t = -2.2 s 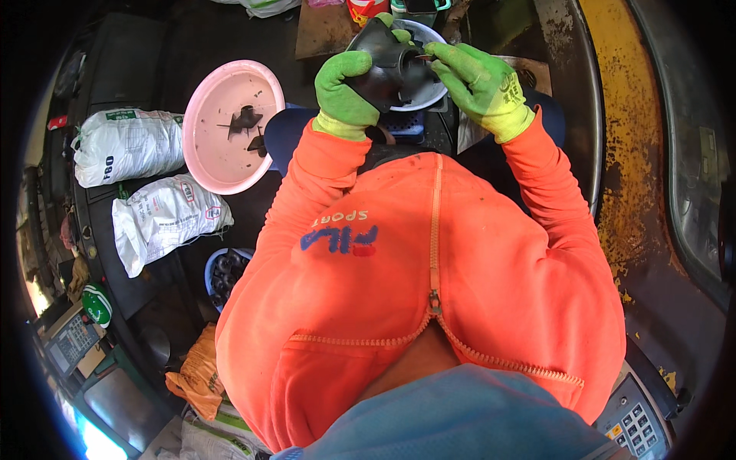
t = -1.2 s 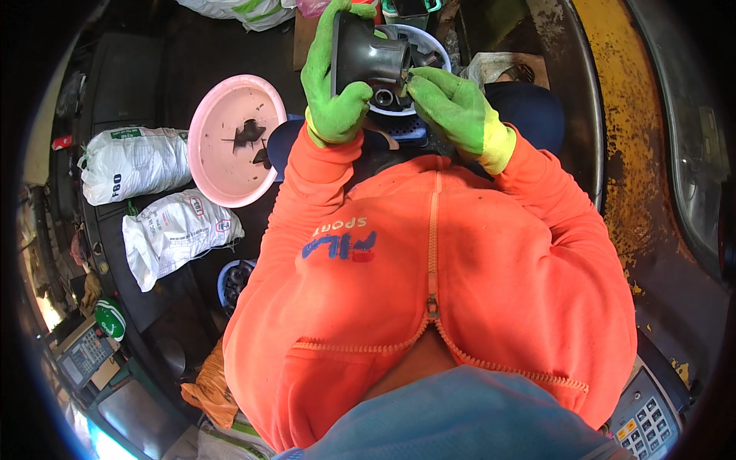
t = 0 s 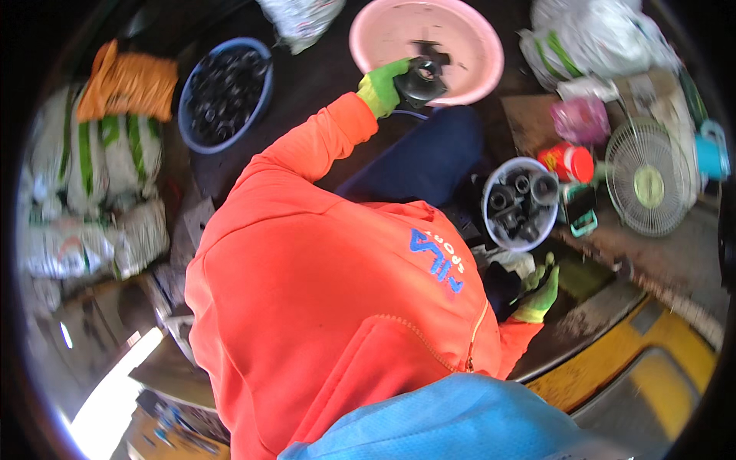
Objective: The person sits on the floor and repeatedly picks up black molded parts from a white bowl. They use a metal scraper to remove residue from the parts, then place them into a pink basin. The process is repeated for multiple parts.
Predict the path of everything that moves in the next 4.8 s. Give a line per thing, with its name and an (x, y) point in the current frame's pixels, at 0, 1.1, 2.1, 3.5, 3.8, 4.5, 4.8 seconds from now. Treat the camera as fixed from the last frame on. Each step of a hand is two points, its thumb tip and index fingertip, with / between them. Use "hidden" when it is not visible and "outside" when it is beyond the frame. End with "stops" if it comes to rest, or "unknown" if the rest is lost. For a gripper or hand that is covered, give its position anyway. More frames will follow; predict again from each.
black molded horn part: hidden hidden (545, 227) (553, 282) (542, 288) (552, 288) (549, 284)
small scraper knife: (549, 262) (557, 276) (543, 265) hidden hidden hidden hidden
left hand: (408, 85)/(414, 71) (386, 80)/(387, 74) (538, 249)/(554, 231) (542, 300)/(571, 287) (529, 305)/(557, 302) (545, 307)/(573, 288) (542, 302)/(569, 292)
right hand: (558, 267)/(548, 253) (553, 280)/(555, 268) (531, 271)/(535, 263) (553, 279)/(566, 264) (511, 278)/(544, 263) (542, 274)/(557, 264) (526, 270)/(553, 262)

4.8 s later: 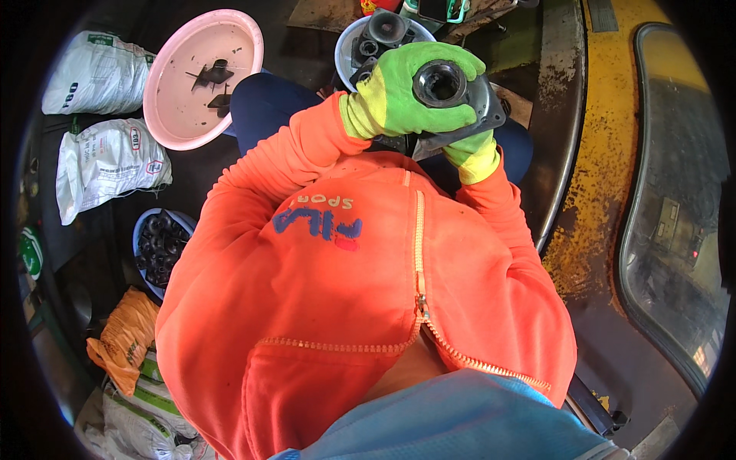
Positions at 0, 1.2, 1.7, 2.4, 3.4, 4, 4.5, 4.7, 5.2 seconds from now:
black molded horn part: (449, 94) (350, 67) (360, 78) (348, 75) (325, 91) (322, 86) (352, 92) (401, 89) (431, 96)
black molded horn part: hidden hidden hidden hidden hidden hidden (693, 293) (712, 269) (470, 32)
yellow sliding machine door with window: (662, 213) (662, 213) (662, 213) (656, 231) hidden hidden hidden hidden hidden
left hand: (462, 117)/(473, 77) (367, 82)/(372, 60) (379, 87)/(377, 69) (367, 79)/(369, 70) (346, 97)/(348, 83) (339, 92)/(342, 77) (370, 85)/(378, 84) (421, 58)/(428, 66) (448, 58)/(462, 65)
right hand: (413, 112)/(428, 73) (501, 35)/(507, 34) (528, 37)/(546, 38) (621, 381)/(630, 383) (688, 132)/(684, 129) (690, 265)/(687, 269) (690, 298)/(689, 294) (700, 270)/(708, 283) (501, 85)/(493, 54)

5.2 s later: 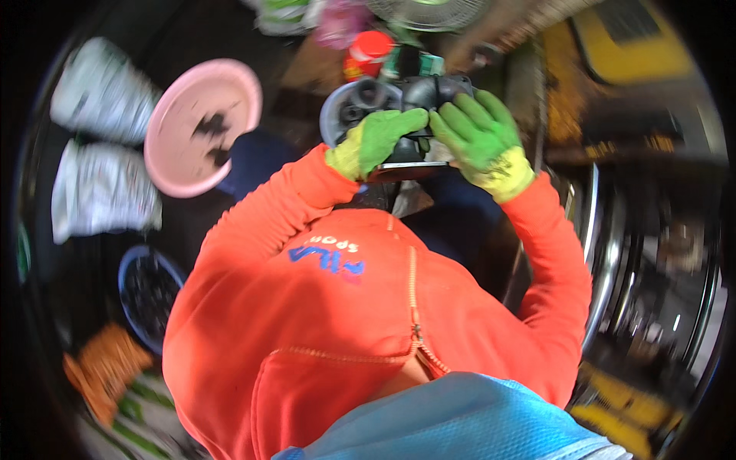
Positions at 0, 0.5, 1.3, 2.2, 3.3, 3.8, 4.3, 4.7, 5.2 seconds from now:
black molded horn part: (405, 152) (197, 168) (346, 152) (348, 155) (318, 81) stops
black molded horn part: (435, 94) (217, 158) (194, 155) stops
yellow sliding machine door with window: (621, 58) (623, 55) (656, 129) (653, 219) (641, 221) stops
left hand: (417, 118)/(430, 123) (192, 161)/(191, 162) (357, 165)/(365, 144) (363, 166)/(370, 151) (301, 72)/(313, 68) stops
right hand: (462, 137)/(453, 111) (622, 101)/(629, 111) (596, 229)/(612, 243) (599, 315)/(611, 318) (597, 326)/(610, 332) stops

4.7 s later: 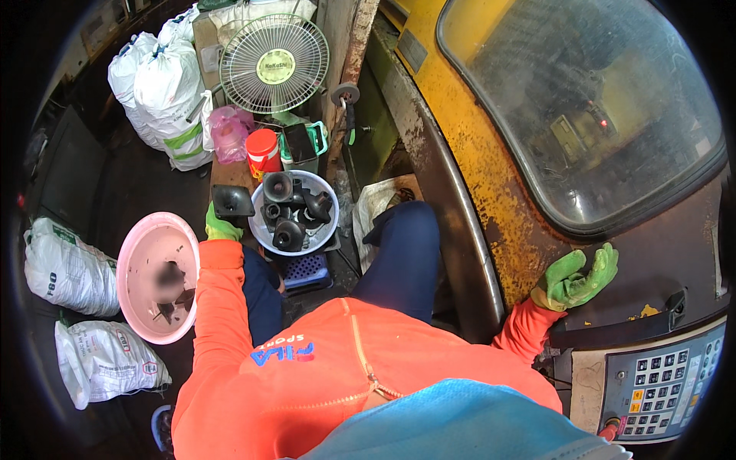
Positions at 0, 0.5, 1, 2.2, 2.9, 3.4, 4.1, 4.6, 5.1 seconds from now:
black molded horn part: (232, 202) (230, 202) (222, 203) (227, 201) (271, 156) (279, 165) (282, 173) (288, 180) (281, 180)
bent metal rod: hidden hidden hidden hidden hidden (353, 114) (303, 169) (301, 187) (293, 187)
left hand: (217, 198)/(228, 191) (214, 197)/(224, 189) (207, 199)/(216, 193) (209, 199)/(218, 191) (253, 159)/(266, 151) (296, 171)/(286, 158) (295, 166)/(288, 156) (304, 174)/(295, 162) (301, 178)/(295, 166)
right hand: (585, 253)/(603, 247) (585, 253)/(602, 248) (586, 275)/(604, 270) (590, 272)/(597, 258) (383, 138)/(384, 134) (329, 128)/(339, 128) (319, 201)/(317, 195) (316, 204)/(316, 198) (312, 203)/(306, 193)

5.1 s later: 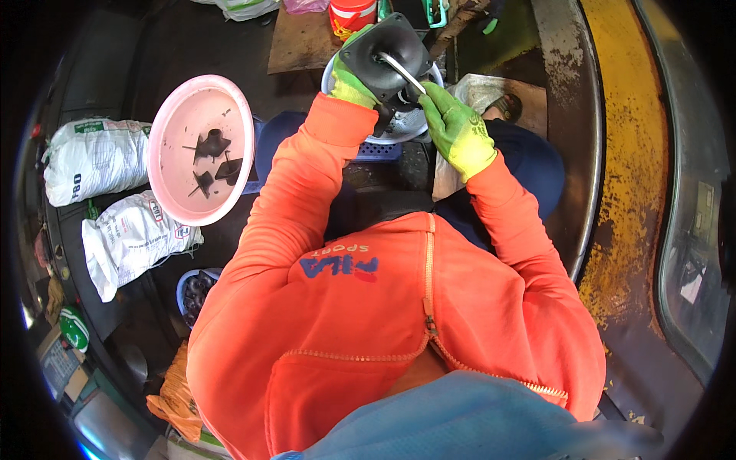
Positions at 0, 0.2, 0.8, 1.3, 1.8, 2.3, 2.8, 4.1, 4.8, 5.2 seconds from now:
black molded horn part: (385, 56) (374, 51) (372, 49) (383, 60) (375, 44) (376, 57) (341, 36) (442, 65) (434, 87) (429, 97)
small scraper knife: (493, 18) (493, 18) (493, 18) (493, 18) (493, 18) (493, 18) (493, 18) (485, 93) hidden hidden
bent metal rod: (404, 72) (482, 48) (450, 48) (394, 78) (428, 59) (406, 68) (507, 7) (481, 4) stops
left hand: (417, 61)/(412, 44) (414, 57)/(403, 25) (406, 51)/(403, 36) (411, 54)/(401, 39) (411, 48)/(401, 28) (411, 52)/(401, 41) (373, 39)/(363, 22) (449, 86)/(426, 16) (458, 102)/(440, 57) (446, 122)/(452, 81)
right hand: (427, 102)/(420, 86) (464, 99)/(462, 71) (450, 103)/(445, 79) (416, 108)/(407, 102) (438, 95)/(437, 79) (432, 103)/(432, 73) (497, 32)/(498, 22) (477, 63)/(469, 62) (411, 87)/(416, 60) (410, 131)/(402, 90)

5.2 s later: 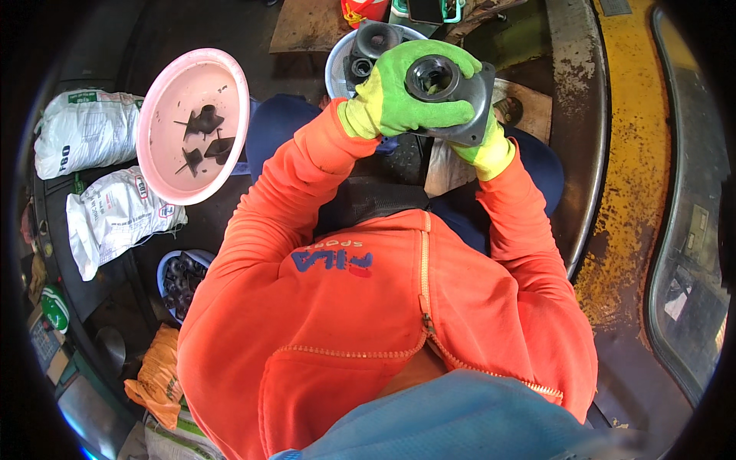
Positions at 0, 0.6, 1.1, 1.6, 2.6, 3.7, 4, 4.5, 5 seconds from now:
black molded horn part: (444, 89) (460, 77) (444, 91) (440, 140) (441, 113) (443, 87) (434, 142) (404, 39) (417, 60)
small scraper knife: hidden hidden hidden hidden hidden hidden hidden (476, 99) (496, 62)
left hand: (459, 116)/(471, 75) (440, 97)/(467, 37) (457, 118)/(468, 74) (433, 181)/(470, 140) (447, 143)/(465, 110) (456, 112)/(467, 71) (421, 181)/(463, 150) (428, 52)/(421, 21) (364, 21)/(431, 21)
right hand: (419, 121)/(416, 79) (420, 88)/(425, 59) (408, 125)/(420, 66) (427, 167)/(408, 121) (423, 146)/(418, 100) (412, 106)/(415, 73) (424, 168)/(404, 117) (484, 56)/(466, 47) (477, 54)/(482, 39)

